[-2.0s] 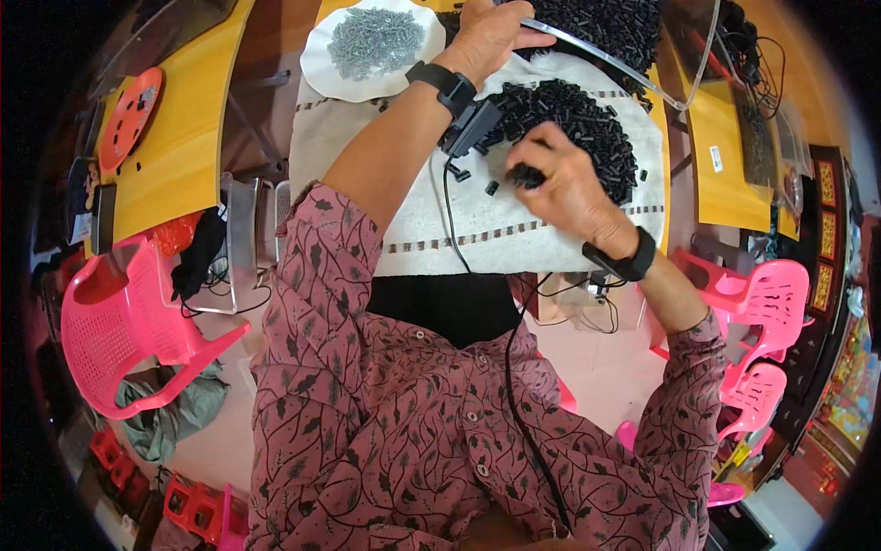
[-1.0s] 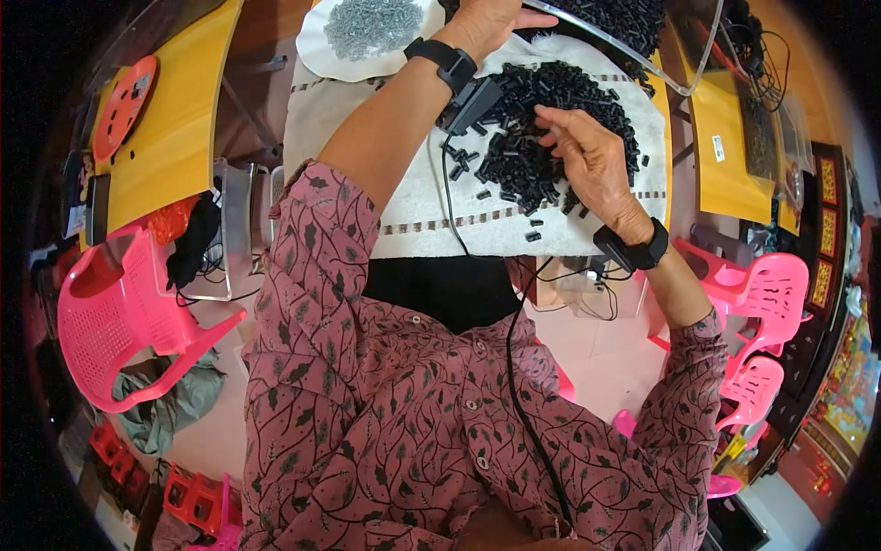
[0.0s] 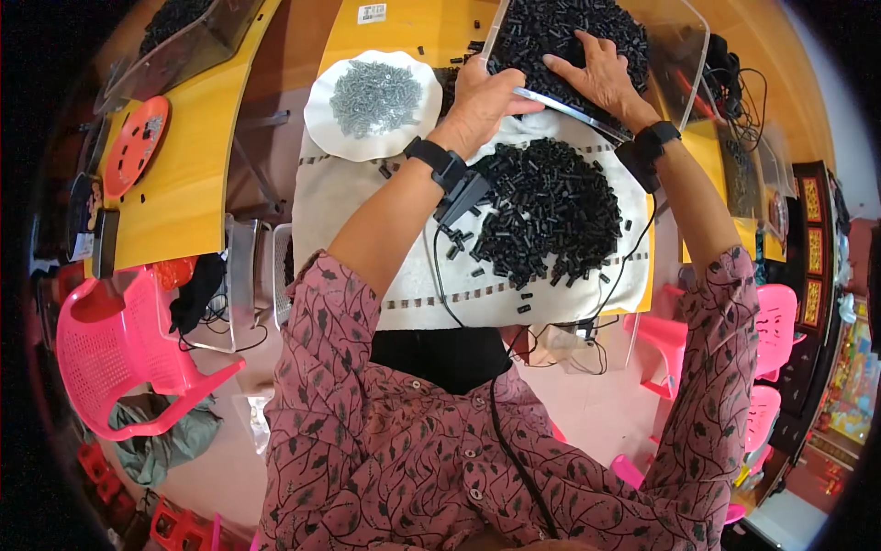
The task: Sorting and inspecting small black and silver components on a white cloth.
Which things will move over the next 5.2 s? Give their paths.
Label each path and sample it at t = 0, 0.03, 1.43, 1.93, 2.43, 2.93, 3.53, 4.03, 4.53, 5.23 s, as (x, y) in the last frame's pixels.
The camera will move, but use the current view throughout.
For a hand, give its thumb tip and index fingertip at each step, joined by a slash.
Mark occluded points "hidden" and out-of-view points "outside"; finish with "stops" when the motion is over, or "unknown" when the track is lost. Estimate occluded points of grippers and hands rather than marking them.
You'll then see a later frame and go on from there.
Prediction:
clear plastic bin of black components: (595, 58) (592, 56) (596, 52) (596, 52) (595, 46) (577, 58) (588, 71) (583, 105) stops
handful of black components: hidden hidden (581, 53) (597, 52) (601, 51) (622, 77) (509, 236) (502, 232) (500, 240) hidden
left hand: (526, 74)/(521, 60) (526, 74)/(520, 60) (529, 74)/(519, 56) (527, 70)/(513, 53) (527, 64)/(516, 59) (533, 30)/(532, 35) (529, 39)/(545, 47) (456, 164)/(469, 160) (397, 287)/(410, 272) outside
right hand: (549, 62)/(581, 29) (548, 60)/(579, 29) (560, 62)/(562, 50) (577, 43)/(581, 37) (583, 41)/(586, 34) (603, 70)/(602, 63) (509, 243)/(503, 226) (496, 244)/(498, 228) (500, 238)/(503, 218) (563, 193)/(548, 189)

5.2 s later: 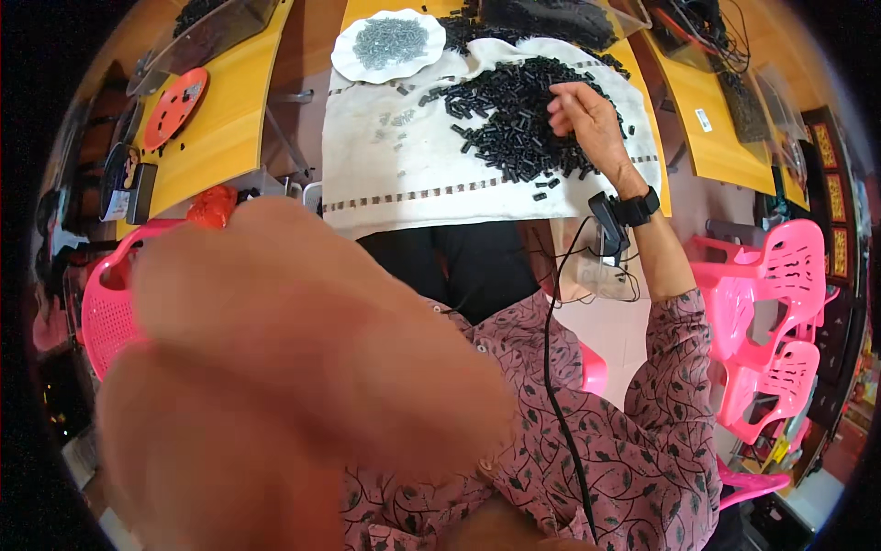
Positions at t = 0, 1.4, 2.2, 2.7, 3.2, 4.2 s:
left hand: (123, 339)/(153, 274) (349, 364)/(404, 313) (410, 217)/(425, 211) (402, 190)/(410, 184) (388, 108)/(388, 107) (431, 57)/(437, 36)
right hand: (563, 99)/(551, 99) (557, 186)/(546, 158) (585, 178)/(585, 167) (547, 202)/(543, 193) (554, 192)/(553, 186) (544, 192)/(546, 187)

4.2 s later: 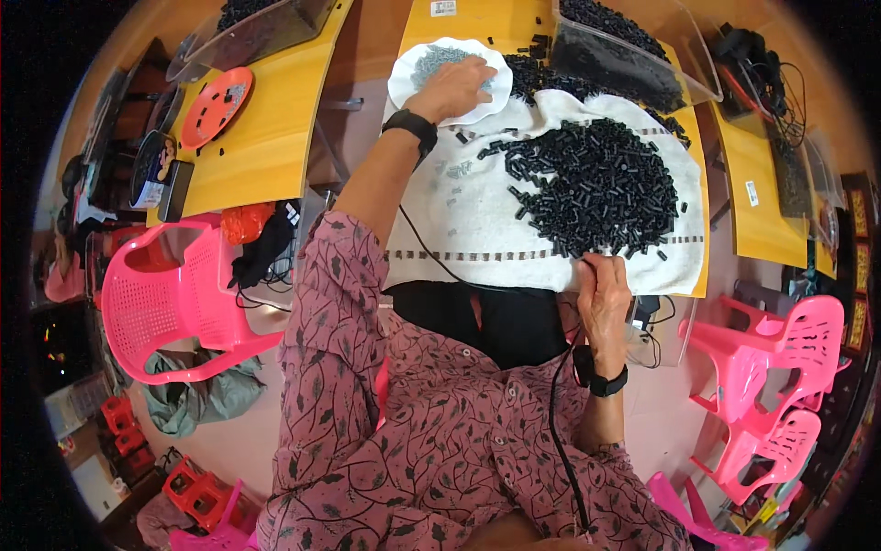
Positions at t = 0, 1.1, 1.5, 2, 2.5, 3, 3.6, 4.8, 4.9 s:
pinch of small silver springs: hidden (474, 89) (472, 88) (463, 87) (452, 103) (471, 174) (477, 187) stops
left hand: (487, 95)/(495, 71) (466, 97)/(477, 85) (465, 89)/(470, 83) (462, 93)/(466, 88) (467, 114)/(471, 110) (482, 183)/(484, 178) (477, 158)/(482, 157) (465, 95)/(454, 77) (462, 94)/(456, 78)

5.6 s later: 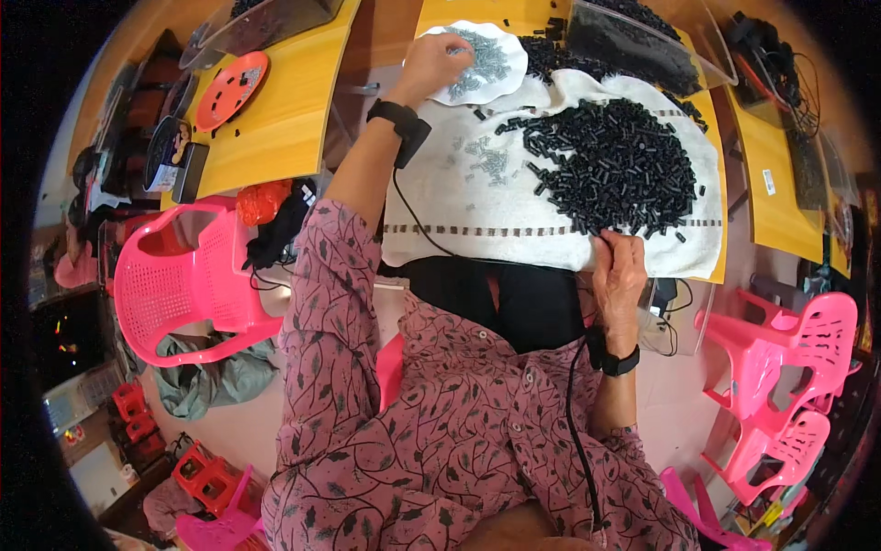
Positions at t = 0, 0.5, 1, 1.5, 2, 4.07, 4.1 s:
pinch of small silver springs: (456, 51) (479, 124) (489, 138) (494, 161) (492, 173) stops
left hand: (469, 59)/(469, 54) (501, 131)/(501, 129) (502, 145)/(505, 135) (506, 166)/(512, 157) (492, 181)/(502, 172) (464, 158)/(473, 153) (467, 160)/(474, 155)

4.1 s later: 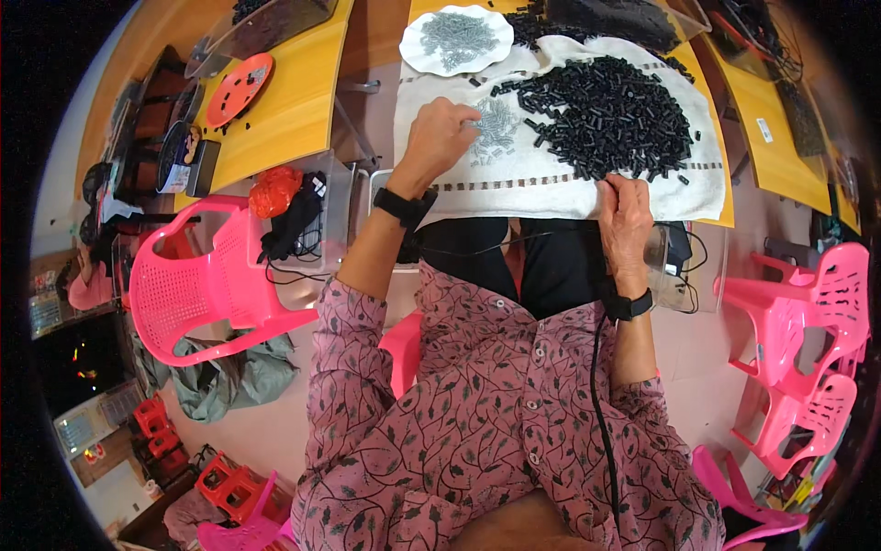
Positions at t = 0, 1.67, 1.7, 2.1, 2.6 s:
left hand: (467, 125)/(473, 121) (464, 148)/(473, 144) (463, 144)/(475, 141) (462, 143)/(482, 142) (476, 154)/(495, 150)

